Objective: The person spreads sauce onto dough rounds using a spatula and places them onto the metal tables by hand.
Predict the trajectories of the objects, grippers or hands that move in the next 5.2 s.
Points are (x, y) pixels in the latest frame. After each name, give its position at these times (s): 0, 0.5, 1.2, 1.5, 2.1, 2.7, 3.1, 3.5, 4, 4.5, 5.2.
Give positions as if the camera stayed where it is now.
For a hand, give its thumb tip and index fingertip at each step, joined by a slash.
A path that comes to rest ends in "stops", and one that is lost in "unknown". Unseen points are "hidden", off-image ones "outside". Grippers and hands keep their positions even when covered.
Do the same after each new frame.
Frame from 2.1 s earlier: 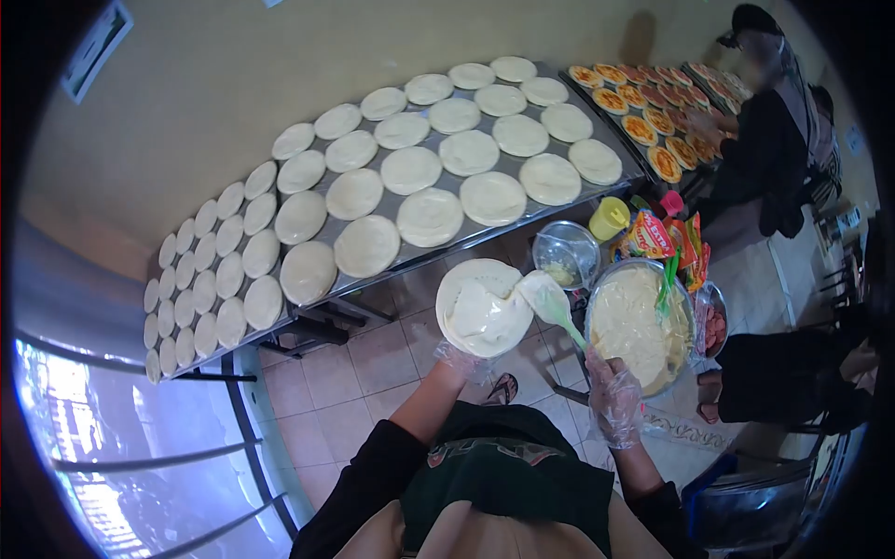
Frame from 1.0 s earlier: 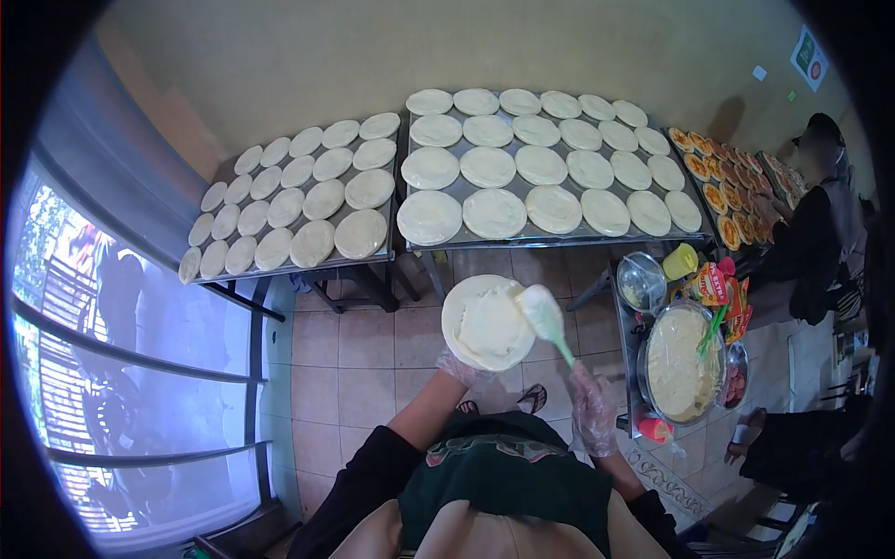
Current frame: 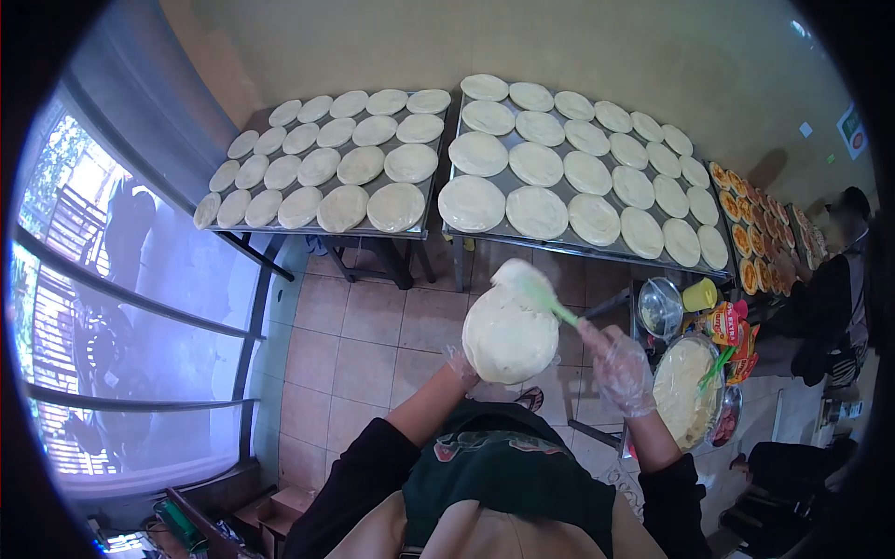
green spatula: (537, 293) (525, 307) (514, 285) (510, 301) (531, 275) (535, 284) (521, 258) (479, 297) (496, 310) (507, 276) (501, 266)
dough round: (510, 334) (490, 334) (469, 331) (470, 325) (476, 331) (477, 321) (475, 319) (469, 311) (439, 303) (415, 301) (417, 303)
left hand: (503, 303)/(541, 303) (476, 301)/(514, 297) (448, 307)/(485, 290) (447, 302)/(485, 283) (454, 301)/(492, 279) (449, 312)/(479, 289) (449, 305)/(486, 287) (438, 294)/(473, 268) (419, 289)/(441, 264) (393, 291)/(402, 270) (387, 290)/(405, 255)
right hand: (596, 357)/(579, 327) (578, 370)/(566, 343) (580, 342)/(564, 314) (579, 342)/(559, 327) (592, 315)/(579, 302) (603, 312)/(584, 299) (589, 288)/(572, 271) (573, 288)/(538, 287) (590, 302)/(561, 295) (594, 292)/(570, 279) (562, 298)/(552, 285)

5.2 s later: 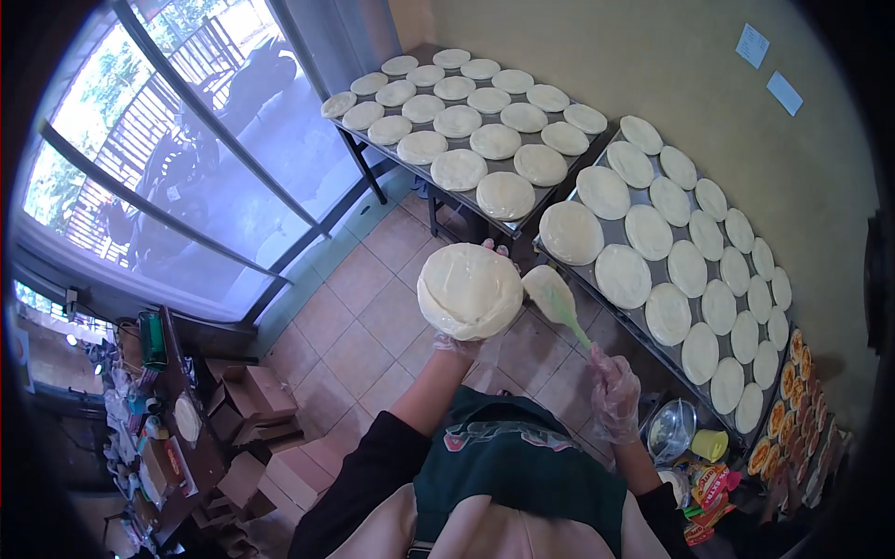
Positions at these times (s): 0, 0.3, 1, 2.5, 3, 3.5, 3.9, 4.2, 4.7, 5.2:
green spatula: (561, 305) (563, 295) (558, 326) (419, 220) (316, 204) (296, 156) (327, 92) (354, 78) (387, 72) (429, 71)
dough round: (470, 291) (472, 299) (482, 307) (366, 198) (333, 192) (328, 175) hidden hidden hidden (397, 66)
left hand: (451, 264)/(486, 244) (454, 266)/(493, 250) (463, 278)/(496, 256) (348, 186)/(357, 166) (328, 203)/(332, 190) (306, 167)/(324, 148) unknown
right hand: (594, 368)/(592, 350) (605, 355)/(603, 334) (625, 388)/(608, 363) (463, 268)/(455, 253) (355, 237)/(346, 224) (351, 139)/(320, 137) (367, 86)/(353, 80) (385, 84)/(375, 74) (393, 88)/(393, 79) (407, 91)/(416, 85)

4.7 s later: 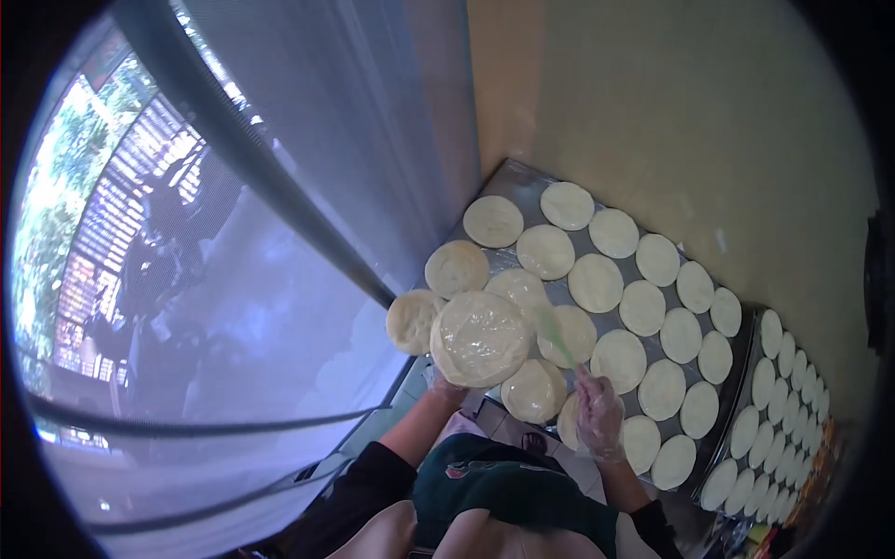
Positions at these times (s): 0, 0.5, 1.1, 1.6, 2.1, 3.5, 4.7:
green spatula: (552, 331) (609, 315) (609, 333) (600, 326) (640, 407) outside outside
dough round: hidden (487, 218) (518, 179) stops
dough round: (492, 221) (492, 221) (492, 221) (496, 222) (470, 212) outside outside
right hand: (582, 389)/(581, 370) (600, 387)/(609, 369) (596, 396)/(606, 382) (593, 389)/(603, 375) (626, 447)/(636, 434) outside outside

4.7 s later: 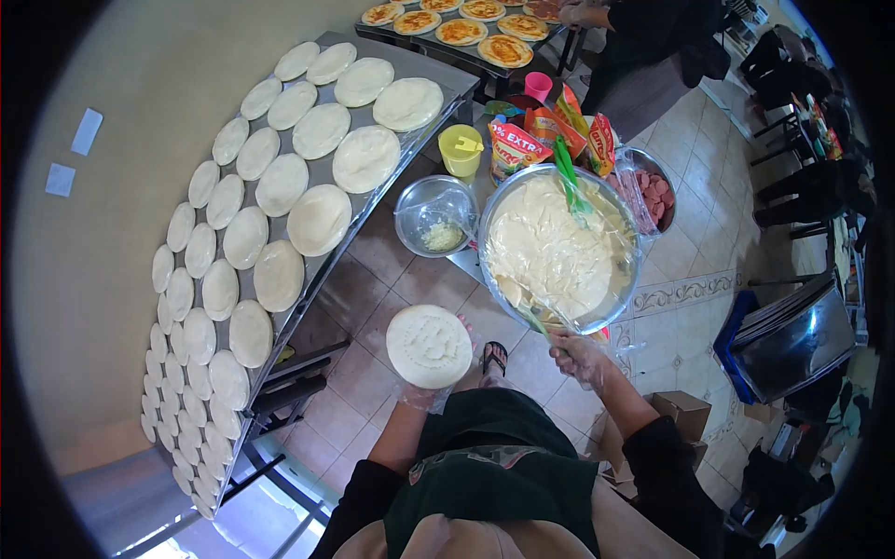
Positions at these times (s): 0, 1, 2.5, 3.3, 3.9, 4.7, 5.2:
green spatula: (530, 316) (462, 323) (224, 459) (232, 510) (202, 490) (214, 497) (210, 503)
dough round: (429, 347) (450, 314) (227, 461) (241, 505) (233, 508) (229, 498) (243, 512)
left hand: (411, 328)/(449, 313) (432, 302)/(462, 283) (217, 461)/(209, 433) (229, 506)/(221, 486) (220, 508)/(209, 485) (220, 501)/(209, 475) (243, 516)/(228, 502)
right hand: (551, 335)/(546, 333) (520, 378)/(511, 365) (266, 473)/(246, 468) (231, 481)/(222, 498) (202, 461)/(197, 479) (201, 459)/(197, 480) (196, 470)/(196, 488)

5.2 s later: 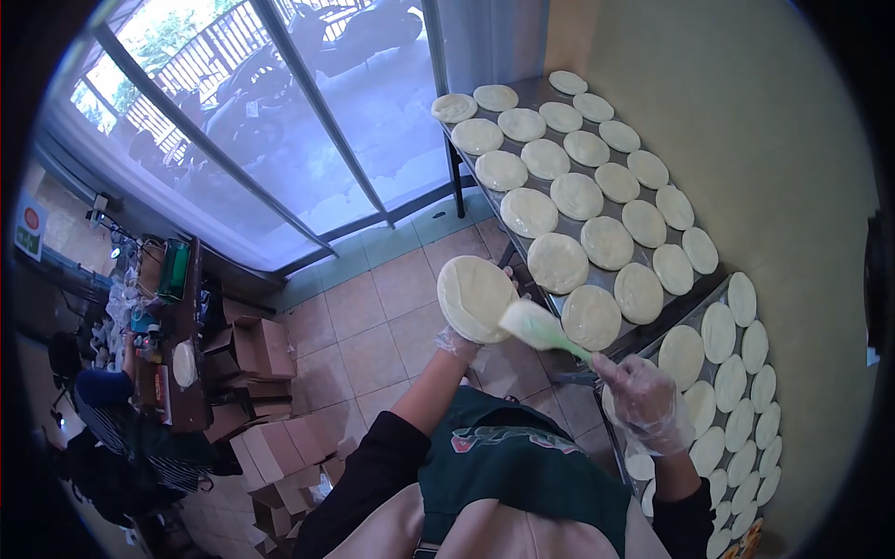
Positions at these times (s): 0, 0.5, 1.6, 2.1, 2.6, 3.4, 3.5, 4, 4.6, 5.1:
green spatula: (543, 331) (451, 243) (418, 188) (441, 150) (456, 115) (504, 89) (483, 97) (532, 108) (545, 128) (545, 123)
dough round: (477, 298) (419, 221) (404, 193) (406, 188) (413, 156) (468, 98) (470, 92) (495, 79) (539, 92) (539, 92)
left hand: (465, 277)/(495, 266) (400, 207)/(425, 190) (387, 192)/(409, 178) (381, 189)/(400, 176) (396, 154)/(409, 145) (460, 96)/(470, 90) (463, 95)/(471, 84) (489, 75)/(500, 73) (513, 108)/(520, 101) (496, 107)/(495, 96)
right hand: (608, 381)/(587, 357) (530, 286)/(505, 262) (465, 234)/(445, 206) (465, 193)/(461, 171) (484, 143)/(476, 130) (494, 117)/(501, 104) (478, 123)/(485, 111) (504, 128)/(516, 125) (513, 145)/(526, 144) (513, 141)/(526, 140)

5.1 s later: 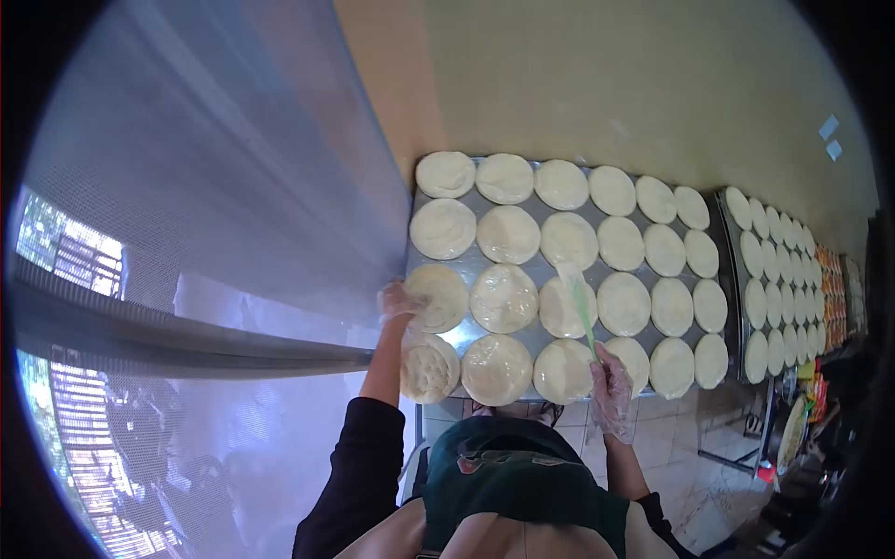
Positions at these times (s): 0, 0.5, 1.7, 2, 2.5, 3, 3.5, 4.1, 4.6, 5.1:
green spatula: (579, 302) (682, 371) (796, 455) (786, 443) (772, 448) (781, 445) (781, 444) (802, 428) (811, 421) (819, 407)
dough round: (435, 298) (461, 306) (794, 421) (791, 417) (792, 422) (792, 421) (788, 425) (800, 418) (812, 415) (808, 412)
left hand: (429, 299)/(404, 284) (418, 315)/(425, 294) (794, 408)/(795, 423) (788, 404)/(790, 416) (789, 410)/(789, 414) (790, 409)/(791, 412) (786, 416)/(787, 417) (800, 412)/(799, 409) (814, 411)/(812, 404) (809, 408)/(806, 398)
right hand: (596, 367)/(598, 349) (678, 419)/(681, 400) (786, 480)/(793, 472) (784, 459)/(785, 456) (770, 466)/(772, 462) (781, 464)/(777, 462) (780, 467)/(777, 463) (795, 461)/(798, 455) (806, 450)/(809, 441) (810, 440)/(817, 430)

